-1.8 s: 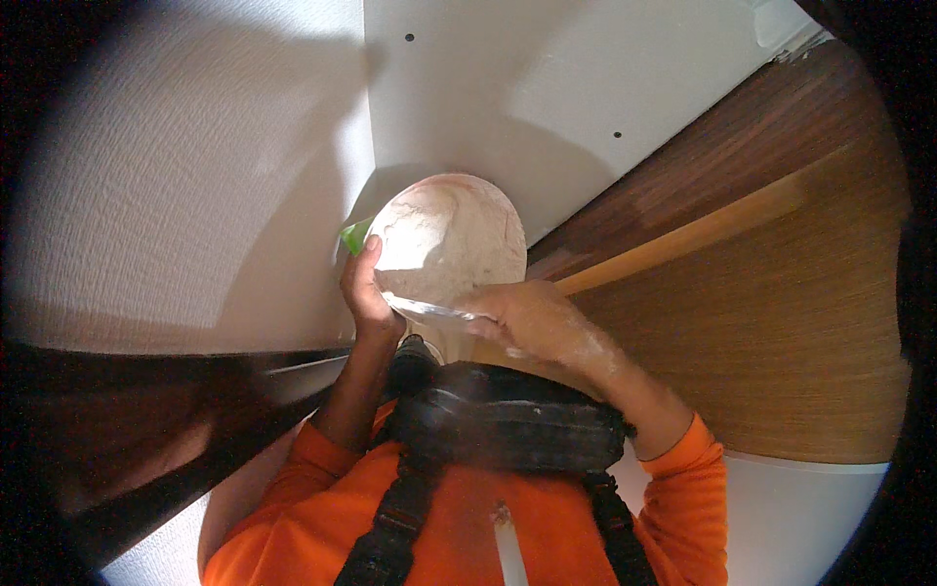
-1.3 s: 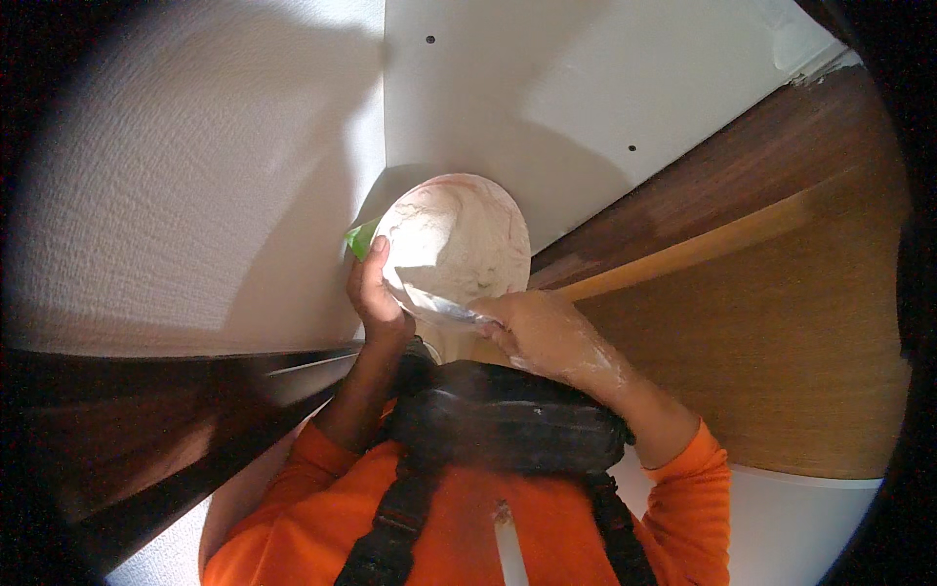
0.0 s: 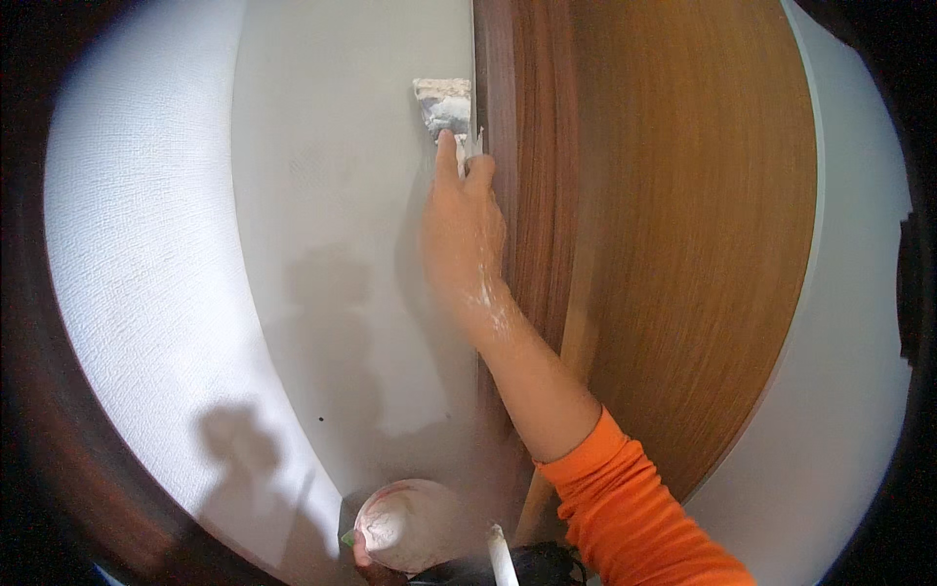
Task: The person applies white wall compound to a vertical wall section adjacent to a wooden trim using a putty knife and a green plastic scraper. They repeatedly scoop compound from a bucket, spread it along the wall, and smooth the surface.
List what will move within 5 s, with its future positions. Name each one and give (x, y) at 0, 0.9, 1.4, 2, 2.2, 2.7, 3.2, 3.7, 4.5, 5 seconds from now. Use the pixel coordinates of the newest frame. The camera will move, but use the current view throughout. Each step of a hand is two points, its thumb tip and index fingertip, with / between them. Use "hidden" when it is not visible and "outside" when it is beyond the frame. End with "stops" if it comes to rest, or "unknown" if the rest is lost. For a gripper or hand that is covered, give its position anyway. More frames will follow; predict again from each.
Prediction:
metal putty knife: (449, 125) (444, 96) (446, 86) (426, 99) (445, 90) (429, 344) (454, 555) (447, 570) (404, 71) (411, 75)
right hand: (448, 195)/(459, 136) (435, 157)/(455, 115) (452, 132)/(463, 111) (433, 157)/(447, 111) (445, 148)/(459, 110) (459, 408)/(450, 365) (481, 553)/(474, 547) (463, 568)/(455, 570) (417, 133)/(419, 84) (401, 128)/(419, 90)

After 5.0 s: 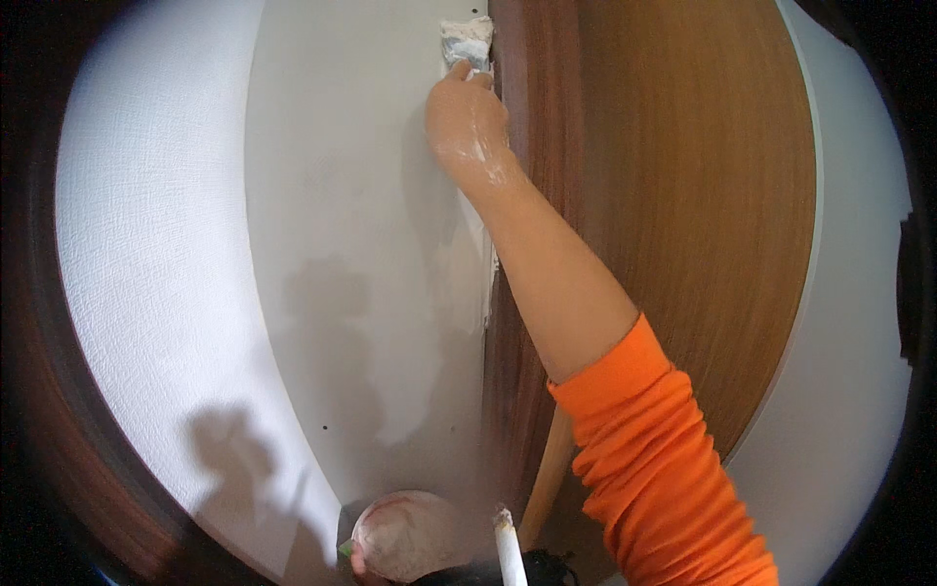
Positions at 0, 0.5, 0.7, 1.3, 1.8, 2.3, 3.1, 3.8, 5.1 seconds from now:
bucket of white compound: (407, 536) (413, 535) (419, 537) (420, 535) (427, 538) (422, 536) stops
metal putty knife: (467, 59) outside outside (474, 69) (470, 30) (466, 1) (467, 111) (456, 62) hidden
left hand: (350, 536)/(372, 517) (359, 546)/(376, 526) (365, 551)/(382, 533) (355, 545)/(377, 525) (364, 541)/(387, 526) (358, 544)/(383, 526) stops
right hand: (449, 106)/(469, 75) (487, 13)/(494, 14) (501, 15)/(511, 17) (481, 115)/(489, 94) (468, 80)/(478, 55) (481, 34)/(483, 27) (488, 137)/(488, 123) (491, 82)/(502, 93) (485, 43)/(496, 37)

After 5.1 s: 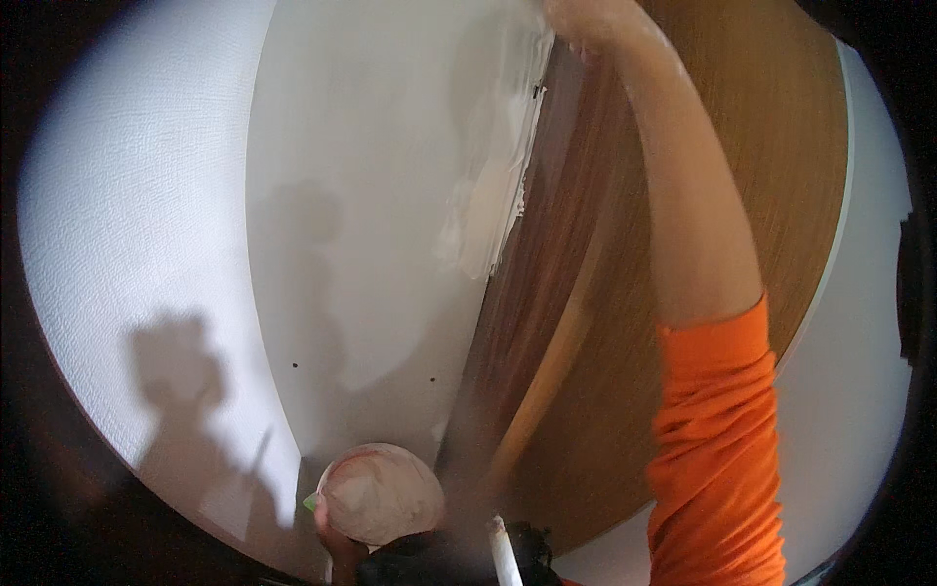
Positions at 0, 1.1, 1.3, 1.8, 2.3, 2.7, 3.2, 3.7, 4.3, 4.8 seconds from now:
metal putty knife: hidden (443, 449) (433, 484) (468, 499) (457, 464) (466, 488) (456, 445) (463, 475) (444, 473) (461, 499)
left hand: (318, 498)/(341, 479) (311, 504)/(325, 480) stops
right hand: (559, 21)/(564, 18) (467, 472)/(448, 455) (461, 493)/(442, 480) (502, 501)/(478, 494) (479, 467)/(468, 483) (484, 480)/(483, 495) (474, 461)/(464, 454) (485, 481)/(475, 464) (447, 479)/(458, 484) (471, 500)/(481, 491)

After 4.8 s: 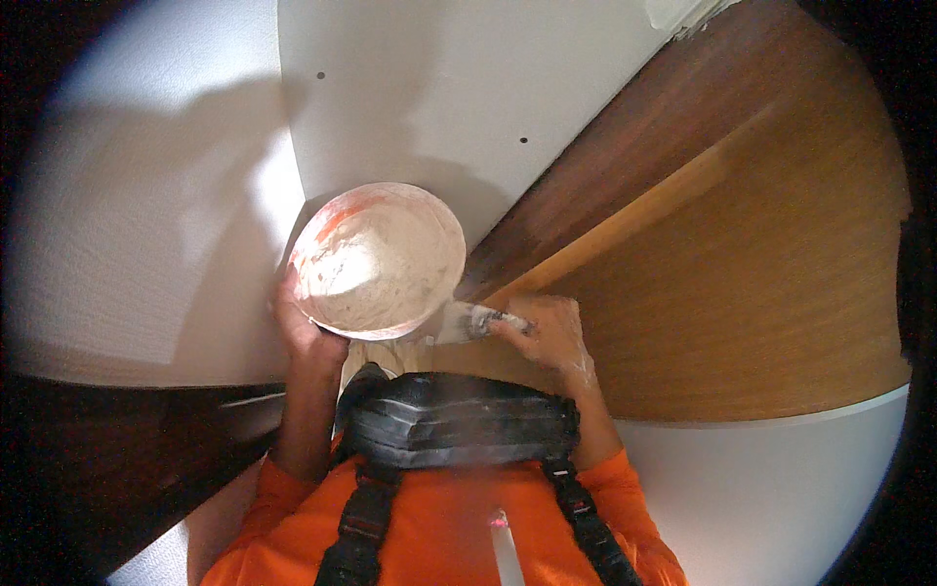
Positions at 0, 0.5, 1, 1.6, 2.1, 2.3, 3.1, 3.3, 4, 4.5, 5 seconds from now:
metal putty knife: (480, 321) (470, 266) (522, 302) (485, 290) (501, 299) (527, 293) (501, 296) (485, 267) (448, 315) (445, 280) hidden
left hand: (290, 264)/(316, 245) (294, 263)/(319, 245) (295, 276)/(313, 250) (297, 269)/(322, 248) (294, 267)/(321, 247) (296, 268)/(320, 247) (297, 271)/(316, 249) (298, 272)/(319, 252) (305, 267)/(311, 255) (303, 270)/(322, 252) (301, 261)/(335, 234)
right hand: (493, 329)/(509, 320) (479, 277)/(490, 295) (533, 308)/(525, 323) (487, 280)/(482, 309) (511, 292)/(528, 303) (539, 294)/(538, 299) (521, 317)/(516, 300) (524, 295)/(513, 269) (479, 319)/(461, 305) (477, 309)/(457, 284) unknown

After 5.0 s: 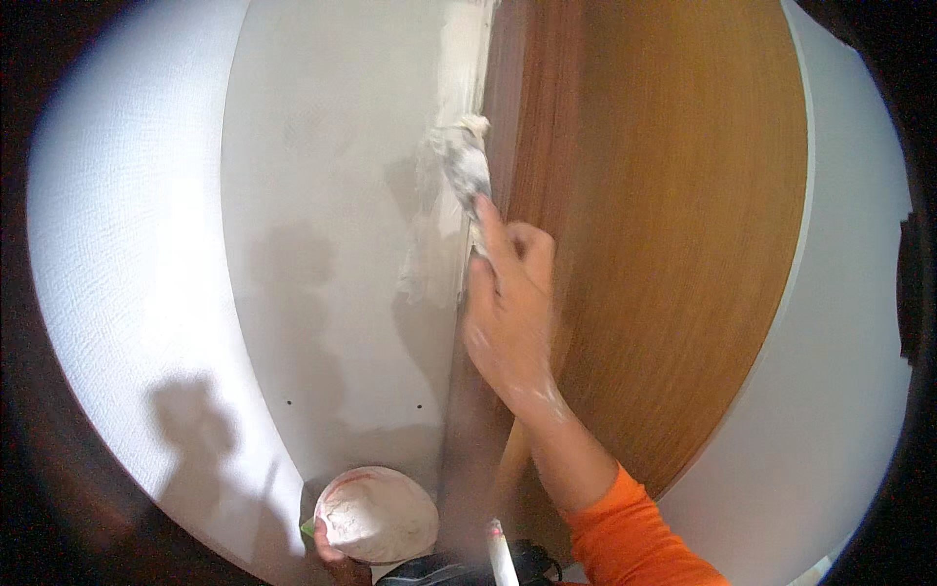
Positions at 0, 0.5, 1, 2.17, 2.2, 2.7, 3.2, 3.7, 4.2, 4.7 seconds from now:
metal putty knife: (471, 183) (440, 146) (437, 123) (444, 164) (447, 146) (438, 191) (443, 32) (446, 149) (450, 43) (448, 76)
right hand: (484, 269)/(491, 211) (431, 210)/(450, 166) (431, 183)/(448, 142) (433, 230)/(451, 182) (435, 211)/(454, 164) (426, 247)/(447, 206) (433, 77)/(447, 63) (434, 204)/(459, 169) (439, 104)/(461, 68) (431, 133)/(457, 99)

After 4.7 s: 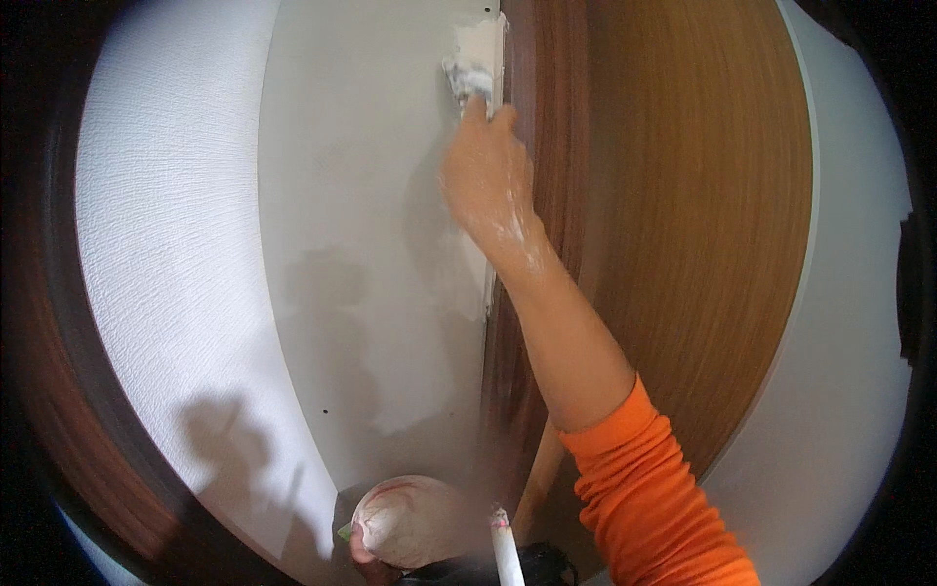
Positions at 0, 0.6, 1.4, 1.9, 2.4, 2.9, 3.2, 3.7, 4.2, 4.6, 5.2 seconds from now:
metal putty knife: (473, 88) (468, 115) (471, 200) (466, 77) (458, 46) (467, 200) (457, 311) (460, 345) (462, 376) (473, 472) (475, 507)
right hand: (459, 143)/(481, 110) (465, 163)/(483, 135) (463, 266)/(482, 217) (448, 125)/(478, 89) (448, 90)/(458, 74) (456, 257)/(474, 218) (451, 368)/(463, 322) (444, 149)/(446, 117) (467, 422)/(475, 383) (495, 490)/(478, 476) (497, 510)/(490, 502)

